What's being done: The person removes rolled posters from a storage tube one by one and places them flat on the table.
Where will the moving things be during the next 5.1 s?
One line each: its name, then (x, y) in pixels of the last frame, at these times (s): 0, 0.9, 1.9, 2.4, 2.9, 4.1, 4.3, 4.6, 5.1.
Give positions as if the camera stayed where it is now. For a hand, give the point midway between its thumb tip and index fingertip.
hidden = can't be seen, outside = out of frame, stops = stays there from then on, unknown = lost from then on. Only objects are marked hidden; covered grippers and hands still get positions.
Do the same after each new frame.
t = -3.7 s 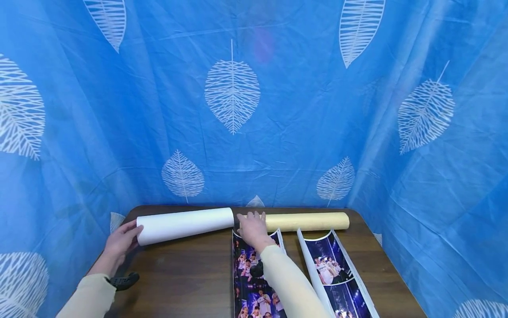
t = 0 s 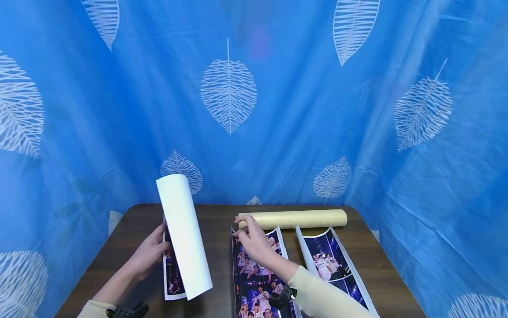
concert photo poster with white back: (183, 238) (195, 245) (178, 277) stops
left hand: (173, 232) (168, 234) (156, 272) (157, 280) (156, 274) (159, 268) stops
right hand: (237, 226) (223, 233) (209, 271) unknown

